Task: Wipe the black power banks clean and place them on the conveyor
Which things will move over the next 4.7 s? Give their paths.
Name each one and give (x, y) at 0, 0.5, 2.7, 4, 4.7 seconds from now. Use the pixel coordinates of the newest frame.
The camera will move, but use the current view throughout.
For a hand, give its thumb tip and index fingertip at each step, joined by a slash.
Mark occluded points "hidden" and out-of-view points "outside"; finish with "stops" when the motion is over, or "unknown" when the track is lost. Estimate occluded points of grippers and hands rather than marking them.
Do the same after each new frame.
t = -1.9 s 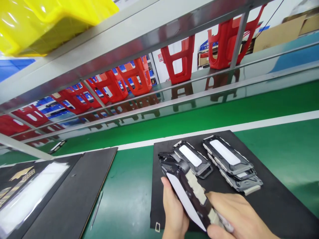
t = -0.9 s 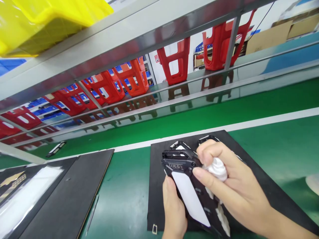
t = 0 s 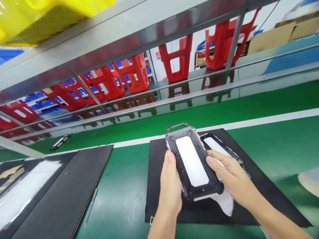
black power bank with white panel: (192, 161) (190, 153) hidden hidden (184, 123)
white wiping cloth: (224, 198) (231, 200) hidden hidden (236, 194)
left hand: (170, 149)/(178, 146) (167, 142)/(173, 140) unknown
right hand: (204, 156)/(197, 163) (207, 154)/(194, 154) unknown

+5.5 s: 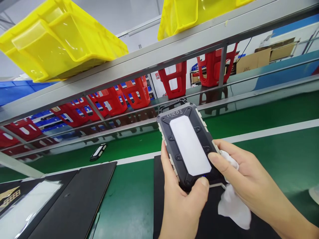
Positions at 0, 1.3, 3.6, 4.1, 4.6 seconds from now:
black power bank with white panel: (189, 145) (203, 158) (214, 123) stops
black power bank with white panel: (98, 152) (98, 152) (128, 143) (150, 149) (200, 209)
white wiping cloth: (233, 201) (242, 195) hidden hidden (233, 225)
right hand: (208, 151)/(195, 149) (207, 148)/(205, 156) unknown

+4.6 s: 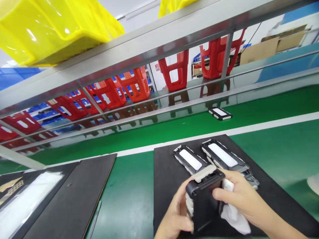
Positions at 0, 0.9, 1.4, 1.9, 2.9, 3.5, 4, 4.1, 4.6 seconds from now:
black power bank with white panel: hidden (199, 188) (202, 191) (197, 192) (197, 194) (192, 186) (197, 192) (191, 189) (211, 197)
white wiping cloth: (234, 212) (234, 202) (238, 212) (234, 208) (225, 201) (213, 206) (226, 194) (245, 177) (264, 237)
left hand: (191, 237)/(192, 177) (212, 209)/(201, 192) (218, 218)/(201, 192) (212, 217)/(195, 186) (213, 216)/(175, 178) (205, 204)/(174, 172) (212, 211)/(174, 177) (209, 208)/(173, 177) outside/(238, 211)
right hand: (206, 191)/(200, 184) (207, 185)/(209, 196) (209, 184)/(218, 203) unknown

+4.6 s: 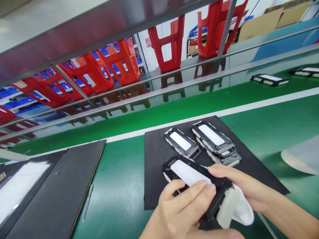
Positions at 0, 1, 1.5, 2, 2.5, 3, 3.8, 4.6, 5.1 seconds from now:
black power bank with white panel: (197, 186) (181, 152) (174, 149) (184, 133) (191, 140) (184, 139) (187, 141) (186, 146) (181, 144)
white wiping cloth: (243, 207) (191, 187) (222, 158) (197, 133) (206, 105) (190, 120) (192, 120) (172, 127) (218, 88)
left hand: (221, 226)/(224, 191) (154, 140)/(190, 132) (145, 136)/(181, 124) (156, 126)/(203, 117) (159, 123)/(195, 116) (157, 125)/(175, 118) (163, 125)/(185, 117) (165, 125)/(175, 122) unknown
right hand: (205, 167)/(211, 180) (207, 204)/(193, 218) (230, 166)/(215, 169) (191, 166)/(171, 172) (198, 96)/(186, 103) (191, 104)/(178, 120) (188, 111)/(186, 122) (172, 116)/(165, 128) (199, 83)/(199, 87)

